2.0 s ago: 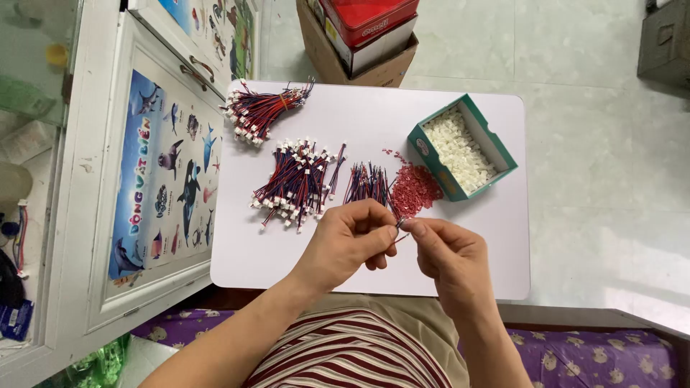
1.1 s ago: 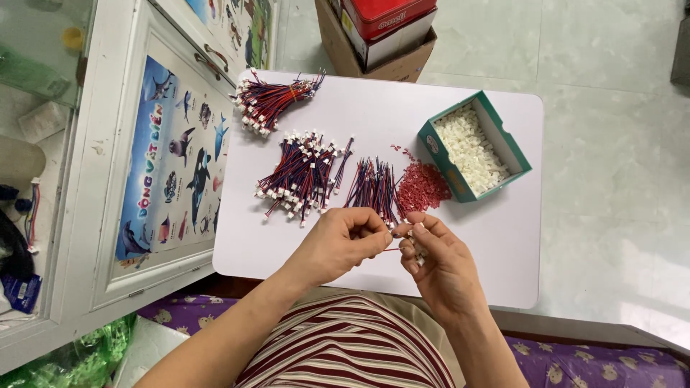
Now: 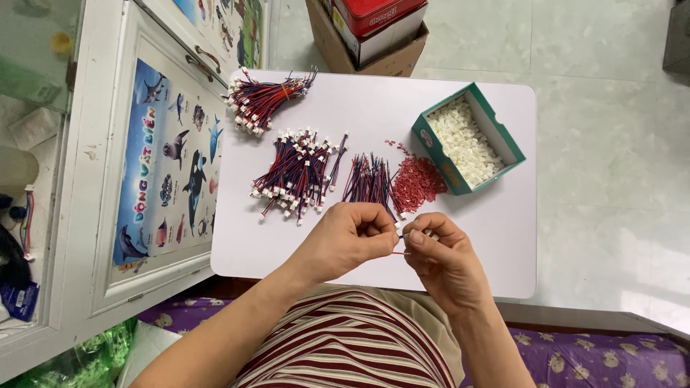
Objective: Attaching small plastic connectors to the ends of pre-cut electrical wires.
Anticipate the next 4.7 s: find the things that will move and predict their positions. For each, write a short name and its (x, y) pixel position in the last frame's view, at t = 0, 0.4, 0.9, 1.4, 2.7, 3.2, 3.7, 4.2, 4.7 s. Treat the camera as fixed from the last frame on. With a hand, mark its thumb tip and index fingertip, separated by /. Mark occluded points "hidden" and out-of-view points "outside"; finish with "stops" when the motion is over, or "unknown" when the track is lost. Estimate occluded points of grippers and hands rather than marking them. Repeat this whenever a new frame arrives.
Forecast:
bunch of red and blue wires with white connectors: (392, 239) (393, 235) (389, 229) (375, 219) (381, 223) (357, 224) (367, 223) (358, 225) (350, 200)
handful of small white connectors: (422, 239) (425, 237) hidden hidden hidden (449, 257) (423, 260) hidden hidden
left hand: (391, 241)/(389, 245) (393, 237)/(390, 241) (389, 232)/(382, 234) (391, 217)/(390, 217) (392, 223)/(387, 229) (365, 233)/(359, 217) (374, 229)/(366, 219) (377, 232)/(371, 225) (369, 198)/(368, 200)
right hand: (417, 235)/(418, 229) (419, 231)/(409, 221) (407, 230)/(401, 219) (413, 221)/(407, 211) (410, 226)/(401, 215) (448, 227)/(429, 228) (413, 232)/(400, 235) (390, 233)/(381, 239) (377, 248)/(374, 248)

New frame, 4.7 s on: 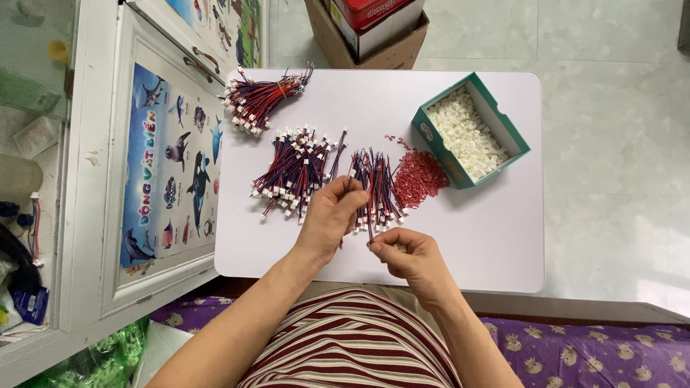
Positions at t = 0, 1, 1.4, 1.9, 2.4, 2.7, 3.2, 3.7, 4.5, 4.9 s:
bunch of red and blue wires with white connectors: (347, 199) (376, 208) (375, 207) (377, 214) (378, 216) (381, 218) (382, 218) (382, 214) (384, 210) (386, 222)
red and blue wire pair: (369, 221) (387, 231) (389, 223) (390, 231) (392, 235) (394, 237) (396, 238) (395, 235) (392, 235) (383, 234)
left hand: (366, 197)/(365, 199) (393, 221)/(394, 230) (385, 221)/(383, 229) (385, 227)/(379, 231) (387, 233)/(382, 238) (391, 233)/(386, 238) (388, 237)/(375, 241) (390, 230)/(382, 239) (394, 227)/(385, 238) (399, 234)/(391, 228)
right hand: (376, 247)/(373, 247) (414, 216)/(403, 213) (421, 220)/(405, 200) (422, 231)/(401, 210) (421, 224)/(404, 218) (417, 231)/(407, 224) (413, 229)/(404, 219) (414, 231)/(405, 221) (410, 230)/(403, 220) (420, 223)/(411, 215)

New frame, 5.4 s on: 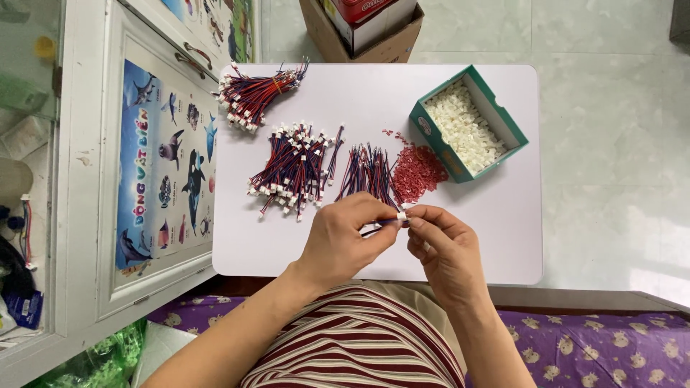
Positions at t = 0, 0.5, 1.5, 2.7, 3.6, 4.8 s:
bunch of red and blue wires with white connectors: (385, 222) (379, 211) (355, 217) (370, 199) (375, 208) (375, 216)
red and blue wire pair: (375, 230) (374, 252) hidden hidden hidden hidden
red and blue wire pair: hidden hidden (392, 195) (409, 195) (404, 225) (397, 239)
left hand: (396, 226)/(392, 217) (393, 236)/(384, 240) (370, 202)/(372, 220) (398, 208)/(398, 208) (403, 220)/(405, 224) (399, 233)/(397, 239)
right hand: (418, 222)/(411, 212) (415, 228)/(408, 218) (397, 219)/(407, 215) (402, 237)/(404, 240) (427, 211)/(417, 211) (427, 219)/(413, 222)

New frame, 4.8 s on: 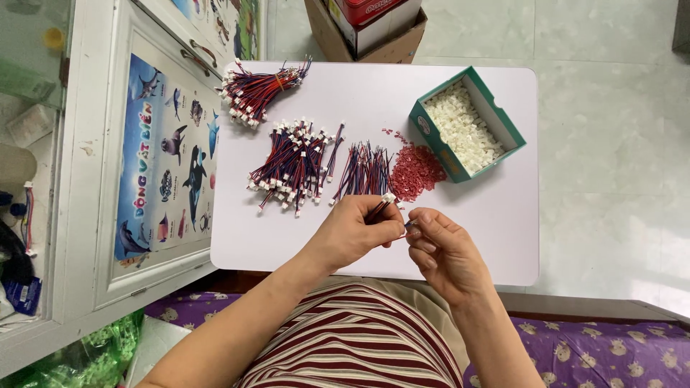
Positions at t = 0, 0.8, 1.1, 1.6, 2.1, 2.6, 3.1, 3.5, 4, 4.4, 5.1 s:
bunch of red and blue wires with white connectors: (377, 209) (382, 207) (381, 205) (381, 202) (378, 206) (380, 202) (380, 216) (379, 206) (373, 200) (380, 196) (380, 191)
red and blue wire pair: hidden hidden hidden hidden hidden hidden hidden (399, 188) (428, 202) (409, 180) (402, 222)
left hand: (400, 227)/(398, 232) (397, 228)/(391, 237) (397, 224)/(388, 235) (401, 220)/(392, 228) (396, 217)/(386, 214) (397, 220)/(386, 225) (392, 225)/(383, 229) (392, 214)/(381, 211) (389, 205)/(387, 212) (408, 210)/(406, 211) (412, 206)/(415, 206)
right hand: (429, 214)/(415, 217) (423, 225)/(410, 220) (420, 225)/(409, 214) (417, 219)/(405, 211) (419, 219)/(410, 208) (420, 222)/(410, 212) (408, 228)/(397, 223) (403, 211)/(414, 209) (439, 219)/(439, 226) (412, 221)/(412, 225) (434, 205)/(425, 201)

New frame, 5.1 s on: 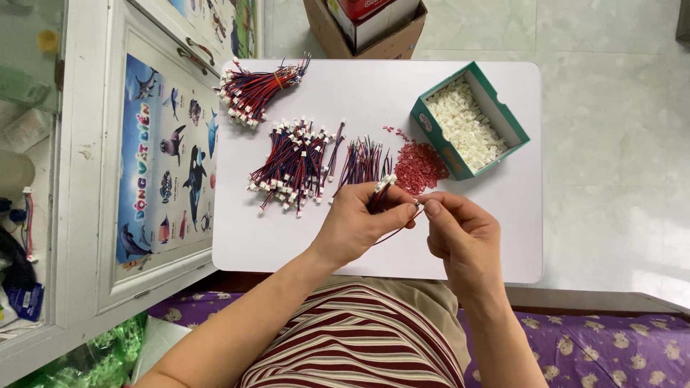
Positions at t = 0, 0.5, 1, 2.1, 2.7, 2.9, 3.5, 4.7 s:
bunch of red and blue wires with white connectors: (378, 194) (377, 202) (375, 204) (377, 209) (378, 207) (379, 205) (378, 208) (353, 197)
red and blue wire pair: (401, 224) (398, 231) (392, 233) (396, 235) (391, 239) (393, 237) (395, 230) hidden
left hand: (411, 209)/(414, 209) (408, 218)/(411, 222) (399, 221)/(398, 227) (401, 228)/(393, 237) (399, 230)/(392, 239) (399, 229)/(390, 237) (401, 222)/(396, 231) (375, 187)/(371, 199)
right hand: (434, 207)/(424, 203) (425, 210)/(418, 211) (421, 220)/(413, 209) (433, 217)/(417, 218) (423, 228)/(411, 218) (419, 229)/(410, 219) (417, 223)/(410, 215) (398, 225)/(400, 225)

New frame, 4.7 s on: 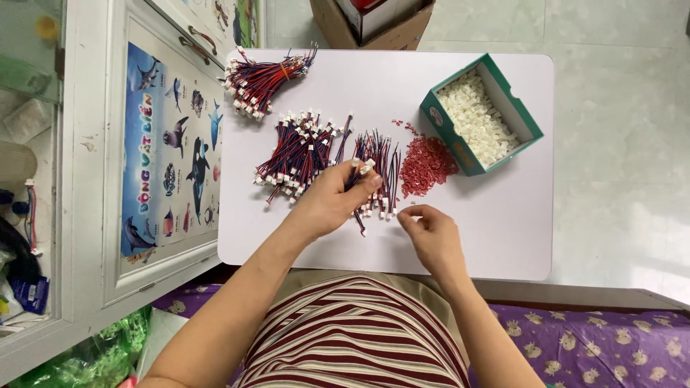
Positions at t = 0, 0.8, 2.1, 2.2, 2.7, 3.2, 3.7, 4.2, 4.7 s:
bunch of red and blue wires with white connectors: (357, 189) (376, 194) (381, 195) (382, 196) (379, 197) (378, 198) (376, 187) (379, 191) (382, 200)
red and blue wire pair: hidden (392, 176) (399, 225) (400, 225) (410, 213) (404, 219) (393, 215) (403, 210) (403, 220)
left hand: (379, 178)/(375, 191) (379, 197)/(380, 195) (411, 207)/(412, 210) (411, 213)/(413, 215) (409, 207)/(407, 216) (405, 206)/(402, 218) (406, 201)/(406, 210) (407, 206)/(405, 212) (406, 218)/(401, 222)
right hand: (402, 217)/(403, 216) (393, 205)/(398, 209) (441, 194)/(427, 193) (441, 192)/(429, 191) (433, 200)/(420, 200) (426, 202)/(413, 202) (427, 205)/(422, 191) (425, 211)/(418, 197) (426, 215)/(414, 203)

